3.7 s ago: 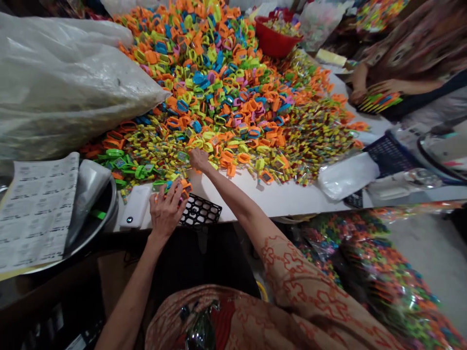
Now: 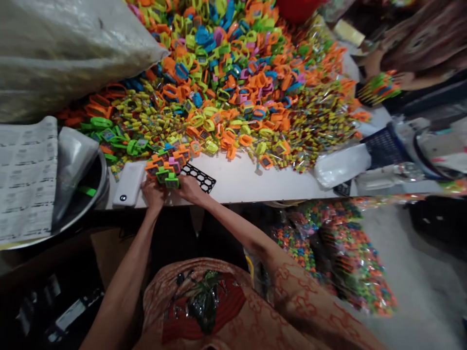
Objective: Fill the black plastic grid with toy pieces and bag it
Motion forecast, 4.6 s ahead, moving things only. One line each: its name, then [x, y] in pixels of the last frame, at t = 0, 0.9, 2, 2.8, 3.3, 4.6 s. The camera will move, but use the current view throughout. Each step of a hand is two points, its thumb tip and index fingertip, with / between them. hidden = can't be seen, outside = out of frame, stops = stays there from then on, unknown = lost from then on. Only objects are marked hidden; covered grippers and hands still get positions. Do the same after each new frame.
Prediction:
black plastic grid: [194, 179] [192, 182] [189, 184] [191, 186] [192, 185] [195, 188]
orange toy piece: hidden [222, 171] [224, 146] [201, 174] [196, 174] [191, 165]
left hand: [164, 183]/[163, 186] [163, 184]/[159, 187] [151, 188]/[150, 180] [178, 180]/[177, 167] [179, 181]/[177, 167] [183, 175]/[182, 168]
right hand: [176, 190]/[174, 188] [229, 165]/[225, 161] [227, 164]/[229, 161] [193, 184]/[198, 181] [186, 184]/[190, 183] [185, 175]/[187, 172]

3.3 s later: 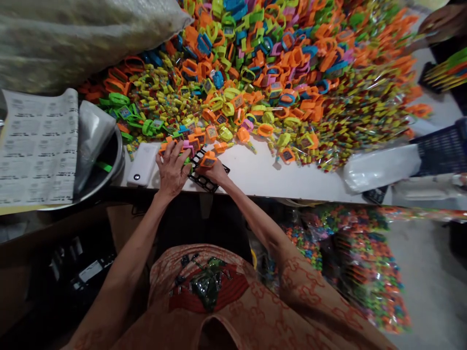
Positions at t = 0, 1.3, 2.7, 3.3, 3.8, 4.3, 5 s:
orange toy piece: [209, 159] [204, 149] hidden hidden hidden hidden hidden
orange toy piece: hidden hidden hidden hidden [212, 131] [212, 141] [204, 153]
right hand: [197, 169]/[201, 168] [197, 159]/[200, 156] [208, 133]/[202, 137] [204, 143]/[195, 145] [205, 142]/[208, 142] [207, 155]/[206, 152] [199, 161]/[199, 159]

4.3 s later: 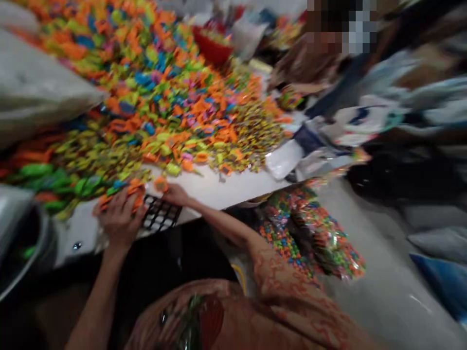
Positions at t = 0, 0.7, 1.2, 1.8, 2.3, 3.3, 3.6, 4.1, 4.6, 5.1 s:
orange toy piece: [161, 184] [156, 197] hidden hidden hidden hidden hidden hidden hidden hidden
orange toy piece: [188, 165] [188, 165] [177, 173] [162, 183] hidden hidden hidden hidden hidden hidden
green toy piece: hidden hidden hidden hidden hidden [178, 172] [184, 174] [173, 192] [156, 213] [152, 215]
left hand: [142, 208]/[139, 198] [143, 207]/[141, 199] [147, 203]/[145, 190] [149, 203]/[147, 192] [148, 203]/[146, 190] [148, 202]/[146, 190] [149, 202]/[146, 189] [151, 201]/[147, 189] [134, 211]/[134, 200] [143, 219]/[145, 207]
right hand: [160, 198]/[158, 195] [153, 206]/[153, 204] unknown

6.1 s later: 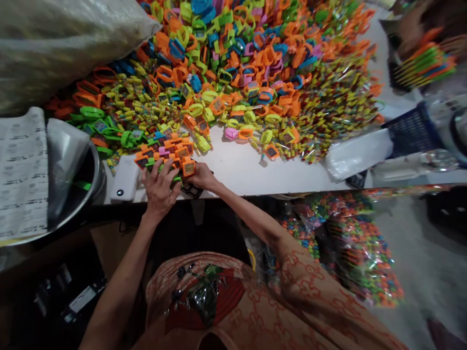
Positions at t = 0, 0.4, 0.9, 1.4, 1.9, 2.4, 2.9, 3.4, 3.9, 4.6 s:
black plastic grid: [190, 186] [194, 176] [195, 178] [193, 184] [195, 179] [196, 176] [196, 179] stops
orange toy piece: [246, 132] [246, 132] [234, 132] [193, 165] [183, 165] hidden hidden hidden hidden hidden
yellow toy piece: hidden hidden hidden [269, 135] [269, 135] [268, 132] [219, 149] [190, 161] hidden hidden
left hand: [179, 182]/[178, 170] [183, 174]/[184, 158] [186, 177]/[181, 160] [187, 174]/[182, 166] [187, 173]/[183, 155] [190, 166]/[188, 151] [189, 169]/[187, 159] [189, 168]/[188, 152] [190, 165]/[192, 149] [192, 167]/[188, 158]
right hand: [184, 178]/[184, 177] [195, 168]/[193, 165] [235, 145]/[235, 143] [187, 175]/[189, 174] [185, 174]/[181, 171] [264, 145]/[263, 141] [207, 165]/[209, 164] [189, 171]/[188, 168] unknown

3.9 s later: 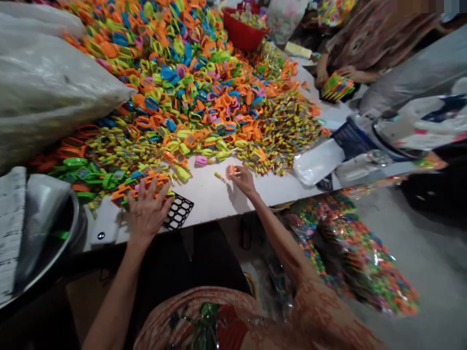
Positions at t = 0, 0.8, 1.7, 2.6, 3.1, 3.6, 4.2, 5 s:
black plastic grid: [176, 211] [175, 213] [175, 213] [170, 218] [173, 214] [172, 220] [177, 204] [178, 210]
yellow toy piece: hidden [211, 164] [174, 194] [168, 189] [174, 186] stops
yellow toy piece: hidden hidden hidden hidden [193, 193] [183, 204] [171, 216] hidden
left hand: [168, 199]/[168, 184] [171, 200]/[168, 193] [172, 200]/[166, 187] [170, 201]/[168, 185] [159, 204]/[157, 190] [160, 205]/[158, 189] [158, 205]/[158, 189] [169, 213]/[165, 215]

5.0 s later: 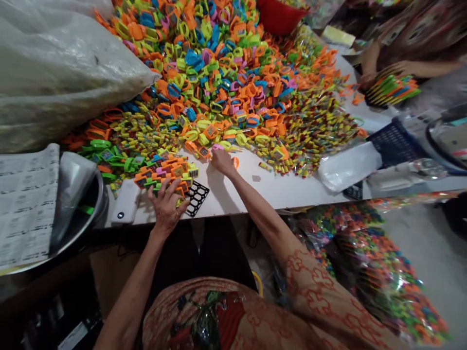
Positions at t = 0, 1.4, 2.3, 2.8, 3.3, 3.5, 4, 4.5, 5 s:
orange toy piece: [192, 148] hidden [214, 181] [188, 189] hidden hidden hidden hidden hidden
pink toy piece: [217, 149] [217, 149] [217, 149] [217, 149] [218, 143] [217, 160] [196, 183] stops
yellow toy piece: hidden hidden hidden hidden hidden hidden hidden [241, 137] [216, 156]
left hand: [186, 199]/[182, 201] [189, 197]/[188, 189] [191, 196]/[188, 193] [192, 193]/[192, 180] [191, 191]/[191, 184] [192, 190]/[191, 184] [194, 189]/[192, 176] [198, 187]/[193, 173] [198, 190]/[193, 172]

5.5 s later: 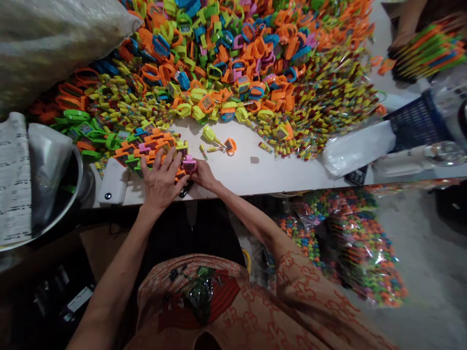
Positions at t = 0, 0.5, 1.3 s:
pink toy piece: [189, 164] [182, 172] [181, 170]
left hand: [187, 174]/[182, 152] [188, 172]/[184, 158] [185, 174]/[182, 163]
right hand: [186, 172]/[184, 170] [199, 161]/[196, 160] unknown

